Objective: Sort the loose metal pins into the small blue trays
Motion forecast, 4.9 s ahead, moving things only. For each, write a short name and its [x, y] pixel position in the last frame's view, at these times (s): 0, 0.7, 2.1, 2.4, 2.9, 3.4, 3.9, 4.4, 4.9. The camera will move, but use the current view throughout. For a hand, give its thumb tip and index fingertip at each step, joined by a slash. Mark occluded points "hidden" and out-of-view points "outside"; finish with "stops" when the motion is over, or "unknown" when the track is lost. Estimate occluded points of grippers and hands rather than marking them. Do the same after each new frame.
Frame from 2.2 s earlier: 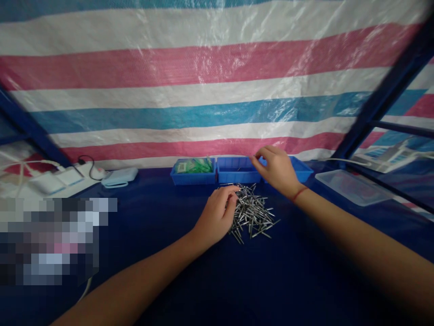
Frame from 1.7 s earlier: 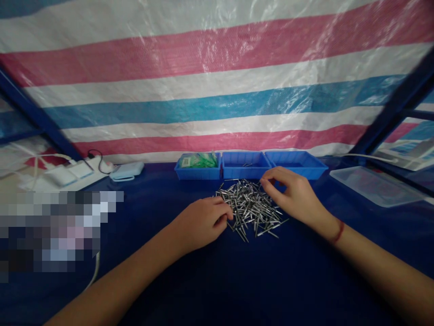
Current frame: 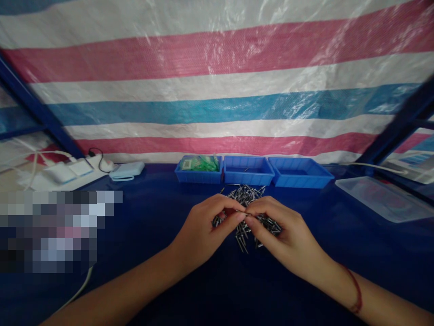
thin metal pin: hidden hidden [234, 209] [243, 213] [247, 213] [243, 211] [252, 190] hidden hidden
left hand: [242, 216]/[245, 214] [239, 214]/[244, 217] [236, 214]/[235, 217] [239, 216]/[239, 218] [240, 218]/[243, 210] [240, 216]/[242, 208] [241, 219]/[241, 196] [235, 224]/[247, 227] [230, 225]/[238, 227]
right hand: [250, 219]/[246, 221] [253, 221]/[247, 222] [253, 209]/[247, 205] [246, 219]/[245, 215] [249, 220]/[245, 215] [248, 218]/[241, 214] [256, 197]/[254, 197] [273, 179]/[271, 181] [260, 193]/[256, 196]

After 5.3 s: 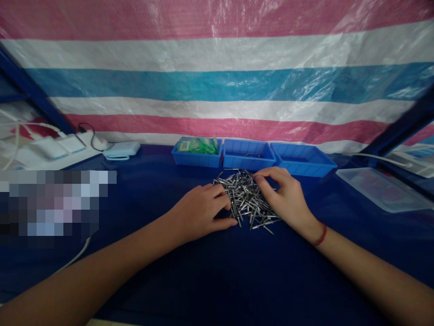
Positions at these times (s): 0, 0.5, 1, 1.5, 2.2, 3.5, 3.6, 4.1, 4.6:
left hand: [235, 221]/[228, 212] [234, 213]/[226, 210] [226, 209]/[226, 209] [229, 195]/[229, 197] [235, 198]/[236, 198] [189, 179]/[198, 180] [179, 184]/[186, 183] [195, 189]/[195, 195] [213, 182]/[219, 183]
right hand: [258, 177]/[254, 180] [259, 178]/[254, 181] [258, 178]/[254, 181] [254, 186]/[250, 186] [243, 198]/[241, 195] [267, 150]/[269, 146] [268, 156]/[269, 152] [274, 173]/[270, 172] [267, 170]/[262, 172]

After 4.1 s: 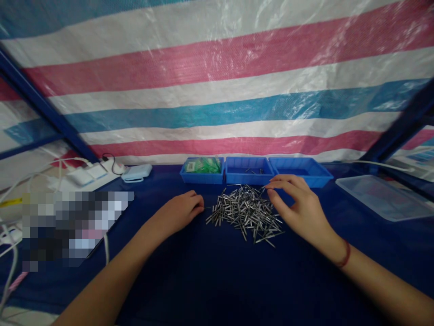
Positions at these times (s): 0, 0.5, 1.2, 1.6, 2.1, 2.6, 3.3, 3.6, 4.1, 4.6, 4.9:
thin metal pin: hidden hidden [228, 205] [235, 211] [240, 216] [240, 215] [251, 167] hidden hidden hidden hidden
thin metal pin: hidden hidden hidden hidden hidden hidden hidden hidden [230, 210] [239, 211] [238, 211]
left hand: [202, 208]/[203, 212] [217, 201]/[223, 200] [224, 209]/[232, 200] [230, 213]/[234, 203] [239, 219]/[238, 219] [235, 216]/[237, 216] [218, 207]/[229, 203] [229, 227]/[228, 223] [229, 212]/[230, 214] [235, 216]/[237, 215] [235, 217]/[237, 218]
right hand: [269, 192]/[266, 190] [262, 190]/[258, 192] [237, 227]/[234, 225] [241, 215]/[237, 215] [237, 218]/[237, 227] [241, 221]/[239, 213] [252, 169]/[252, 164] [254, 191]/[251, 187] [248, 208]/[244, 210] [239, 216]/[237, 215] [240, 216]/[236, 215]

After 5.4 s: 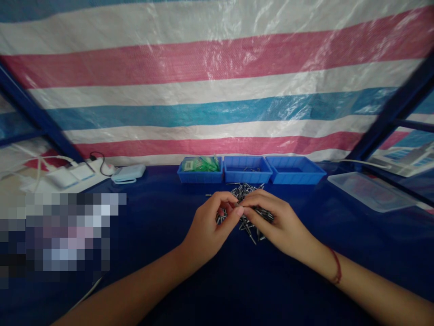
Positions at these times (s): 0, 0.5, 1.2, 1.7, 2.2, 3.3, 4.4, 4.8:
left hand: [239, 210]/[237, 205] [243, 219]/[246, 218] [235, 217]/[232, 219] [234, 209]/[234, 212] [238, 209]/[239, 210] [237, 209]/[239, 209] [230, 216]/[235, 214] [232, 217]/[234, 214]
right hand: [246, 210]/[241, 212] [270, 170]/[270, 170] [256, 194]/[252, 198] [243, 216]/[237, 215] [242, 212]/[237, 215] [246, 209]/[245, 206] [259, 188]/[252, 182] [254, 197]/[246, 192]

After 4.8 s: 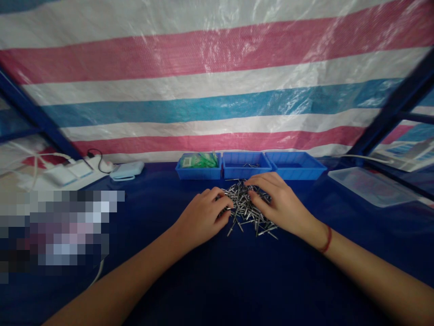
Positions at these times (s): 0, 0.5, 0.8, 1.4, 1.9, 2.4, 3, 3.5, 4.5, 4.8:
thin metal pin: hidden hidden hidden [236, 201] [240, 199] [240, 199] [258, 159] hidden hidden hidden
left hand: [230, 213]/[232, 210] [236, 218]/[241, 210] [234, 218]/[239, 210] [231, 203]/[230, 204] [237, 205]/[237, 202] [233, 204]/[233, 203] [228, 200]/[227, 189] [220, 213]/[222, 213] [218, 213]/[218, 217] [217, 213]/[217, 215]
right hand: [252, 192]/[244, 188] [249, 196]/[240, 194] [249, 196]/[240, 194] [241, 207]/[237, 202] [244, 203]/[240, 206] [245, 203]/[239, 203] [261, 165]/[260, 163] [254, 186]/[249, 175] [248, 198]/[240, 193] [247, 200]/[239, 198]

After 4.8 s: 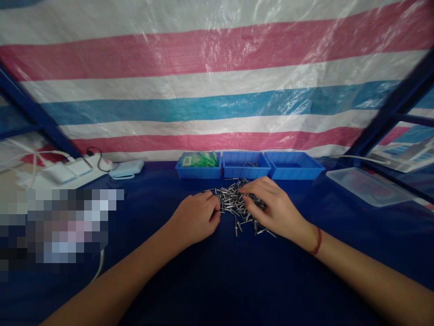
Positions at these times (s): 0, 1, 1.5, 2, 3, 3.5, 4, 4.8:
thin metal pin: hidden [237, 204] [239, 199] [261, 157] hidden hidden hidden hidden
left hand: [216, 212]/[216, 214] [236, 206]/[234, 206] [234, 204]/[234, 202] [234, 209]/[237, 196] [230, 209]/[230, 210] [234, 203]/[235, 202] [234, 202]/[234, 201] [231, 212]/[229, 212]
right hand: [246, 198]/[239, 196] [241, 206]/[238, 206] [243, 203]/[239, 205] [265, 163]/[263, 165] [253, 189]/[248, 180] [240, 201]/[239, 202] [243, 200]/[240, 200] [267, 166]/[265, 162]

